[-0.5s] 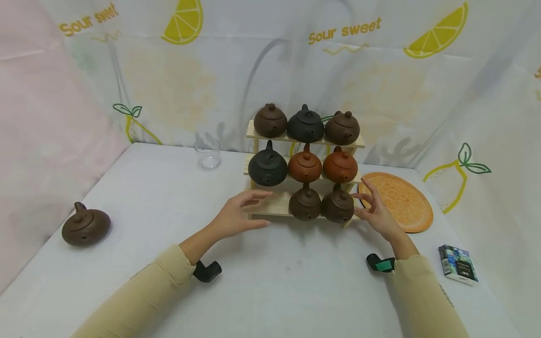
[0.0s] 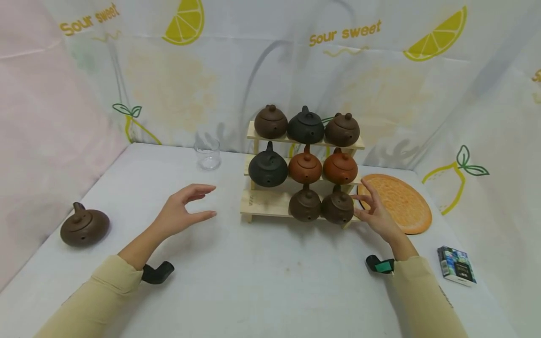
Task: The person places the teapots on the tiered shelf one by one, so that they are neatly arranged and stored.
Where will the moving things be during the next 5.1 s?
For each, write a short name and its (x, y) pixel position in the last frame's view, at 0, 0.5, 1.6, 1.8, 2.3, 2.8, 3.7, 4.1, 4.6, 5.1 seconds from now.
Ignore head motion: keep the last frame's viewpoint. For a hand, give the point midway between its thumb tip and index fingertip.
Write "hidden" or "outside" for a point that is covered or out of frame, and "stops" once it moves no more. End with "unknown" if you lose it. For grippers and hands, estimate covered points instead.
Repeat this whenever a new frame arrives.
brown clay teapot: (85, 226) (85, 226) (86, 226) (86, 226) (100, 225) (140, 212) (212, 207) (234, 209) (250, 206) (264, 203)
left hand: (208, 201) (146, 203) unknown

